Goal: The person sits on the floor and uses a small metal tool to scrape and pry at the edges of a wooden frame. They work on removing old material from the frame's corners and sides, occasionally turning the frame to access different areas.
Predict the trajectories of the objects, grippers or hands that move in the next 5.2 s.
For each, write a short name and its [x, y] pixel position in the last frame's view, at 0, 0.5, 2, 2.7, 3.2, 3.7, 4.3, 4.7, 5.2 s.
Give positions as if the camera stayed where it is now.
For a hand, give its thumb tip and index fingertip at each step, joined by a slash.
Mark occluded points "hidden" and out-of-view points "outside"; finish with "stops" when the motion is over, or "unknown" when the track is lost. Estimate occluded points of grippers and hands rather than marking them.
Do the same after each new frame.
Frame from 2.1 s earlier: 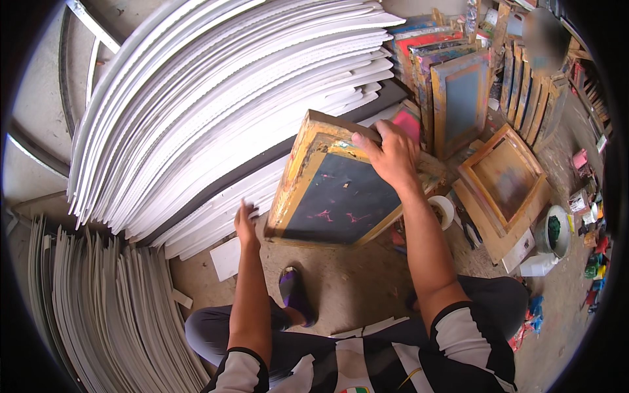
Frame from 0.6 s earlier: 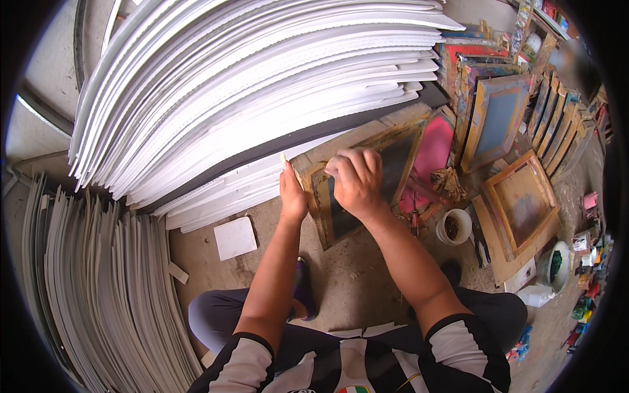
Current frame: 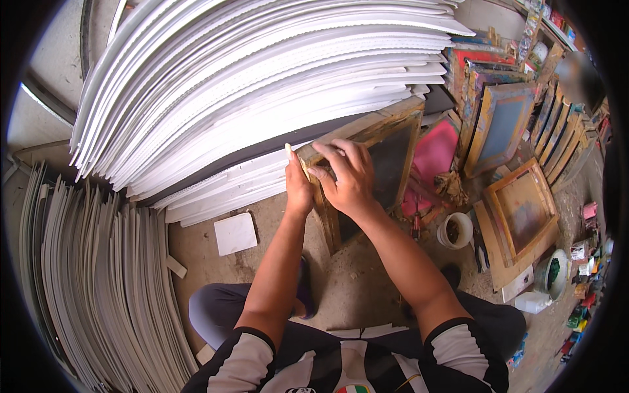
wooden frame with dark mesh: [364, 177] [371, 179] [371, 174] [373, 174] [383, 182] [405, 169] [419, 167] [402, 172] [369, 176]
left hand: [288, 153]/[309, 145] [289, 154]/[321, 152] [298, 146]/[319, 145] [304, 144]/[331, 143] [363, 140]/[385, 141] [387, 137]/[396, 156] [398, 141]/[405, 157] [365, 141]/[379, 163] [299, 143]/[324, 148]
right hand: [316, 166]/[321, 146] [334, 159]/[335, 153] [340, 150]/[345, 149] [356, 159]/[356, 150] [393, 140]/[396, 131] [417, 157]/[414, 148] [432, 131]/[436, 131] [435, 127]/[428, 122] [424, 164]/[424, 173]

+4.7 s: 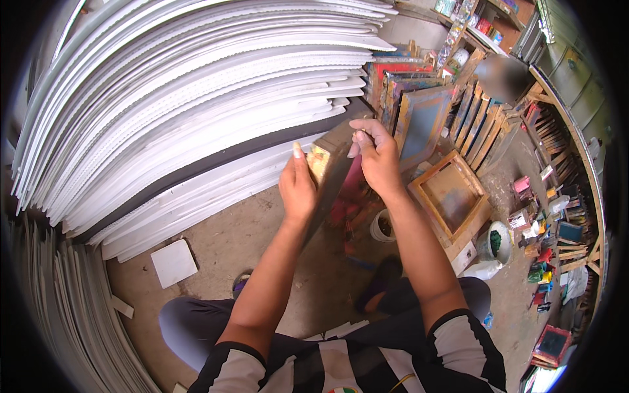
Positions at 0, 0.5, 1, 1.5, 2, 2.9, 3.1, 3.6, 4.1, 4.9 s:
wooden frame with dark mesh: [332, 175] [300, 184] [281, 186] [272, 194] [271, 198] [267, 200] [269, 200] [276, 200] [284, 201] [282, 196]
left hand: [295, 150]/[309, 170] [232, 158]/[255, 162] [206, 182]/[221, 171] [195, 208]/[206, 198] [193, 215]/[206, 205] [191, 222]/[200, 211] [193, 222]/[201, 210] [196, 221]/[204, 210] [294, 143]/[271, 141] [286, 144]/[264, 141]
right hand: [359, 131]/[353, 128] [348, 170]/[349, 178] [343, 182]/[346, 182] [341, 182]/[343, 179] [343, 177]/[346, 180] [341, 184]/[345, 182] [334, 163]/[340, 157] [313, 147]/[315, 143] [310, 154]/[311, 151] [346, 235]/[353, 232]

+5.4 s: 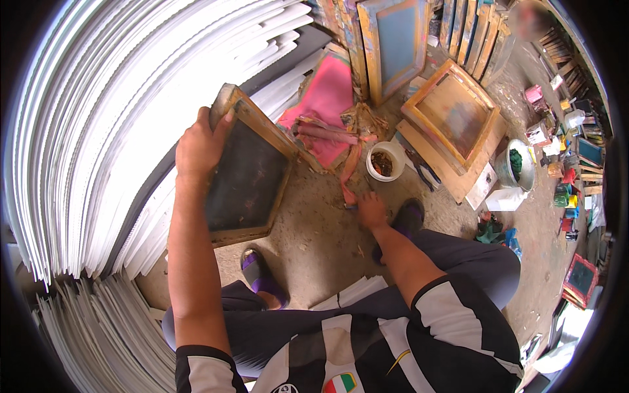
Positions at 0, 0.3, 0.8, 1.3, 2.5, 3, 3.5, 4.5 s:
wooden frame with dark mesh: [244, 172] [241, 171] [239, 166] [242, 169] [248, 195] [245, 192] [248, 203] [262, 211]
reddish wooden stick: [327, 134] [327, 134] [319, 129] [325, 153] [364, 209] stops
blue-handled tool: [354, 207] [390, 206] [386, 210] [382, 214] stops
left hand: [229, 114]/[209, 119] [218, 116]/[201, 121] [220, 119]/[201, 126] [227, 116]/[208, 123] [215, 133]/[216, 144] [212, 131]/[216, 141] [212, 136]/[231, 152] [234, 138]/[238, 151]
right hand: [361, 207]/[363, 196] [362, 203]/[368, 195] [339, 142]/[342, 133] [326, 171]/[342, 170] [247, 131]/[255, 112] [255, 123]/[251, 118] [219, 178]/[241, 182] [266, 118]/[268, 131]

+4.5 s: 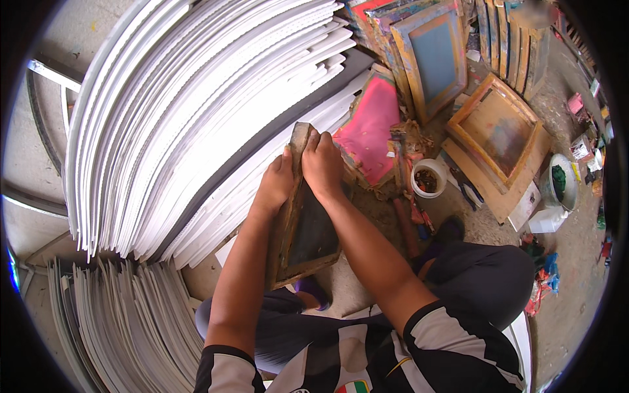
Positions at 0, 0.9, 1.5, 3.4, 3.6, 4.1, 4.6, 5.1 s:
wooden frame with dark mesh: [308, 214] [303, 202] stops
small metal tool: hidden [311, 143] [302, 144] [320, 146] hidden hidden hidden [315, 131]
left hand: [287, 148]/[291, 160] [289, 129]/[295, 137] [277, 131]/[283, 138] [276, 132]/[279, 138] [278, 132]/[284, 141] stops
right hand: [314, 133]/[317, 145] [312, 145]/[310, 130] [299, 144]/[301, 138] [310, 139]/[311, 150] [301, 130]/[306, 151] [304, 130]/[306, 141] stops

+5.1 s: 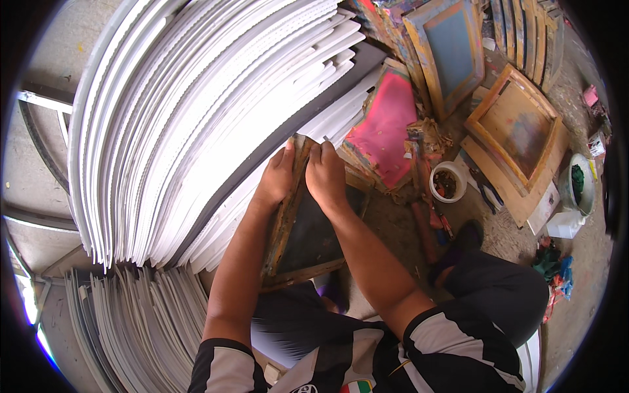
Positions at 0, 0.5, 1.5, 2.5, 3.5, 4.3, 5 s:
small metal tool: [325, 140] [326, 140] [317, 151] [316, 153] [318, 157] hidden hidden
right hand: [315, 142]/[315, 154] [311, 150]/[316, 155] [315, 149]/[319, 149] [316, 152]/[318, 152] [315, 154]/[316, 153] [316, 164]/[312, 158] [329, 170]/[333, 171]

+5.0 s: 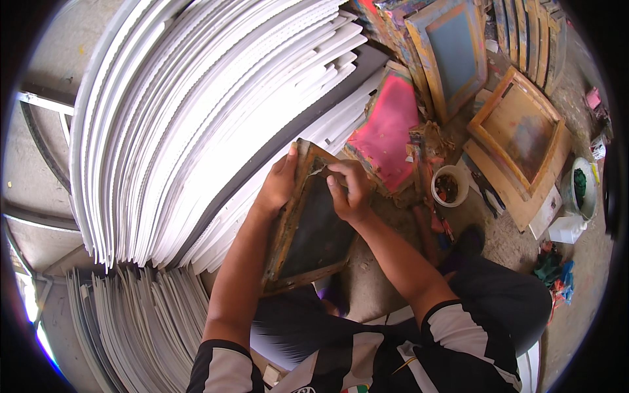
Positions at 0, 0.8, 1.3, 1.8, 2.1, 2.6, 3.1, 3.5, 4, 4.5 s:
left hand: [292, 145]/[300, 154] [291, 145]/[302, 161] [292, 145]/[300, 164] [288, 145]/[296, 161] [289, 144]/[298, 162] [291, 144]/[302, 159] [277, 144]/[285, 158] [288, 143]/[297, 166] [297, 144]/[306, 168] [300, 144]/[304, 171]
right hand: [330, 175]/[334, 175] [305, 169]/[309, 181] [309, 176]/[311, 184] [320, 199]/[319, 208] [313, 206]/[314, 185] [316, 212]/[304, 205] [338, 213]/[329, 208] [333, 187]/[329, 183] [310, 179]/[319, 183] [317, 180]/[322, 182]

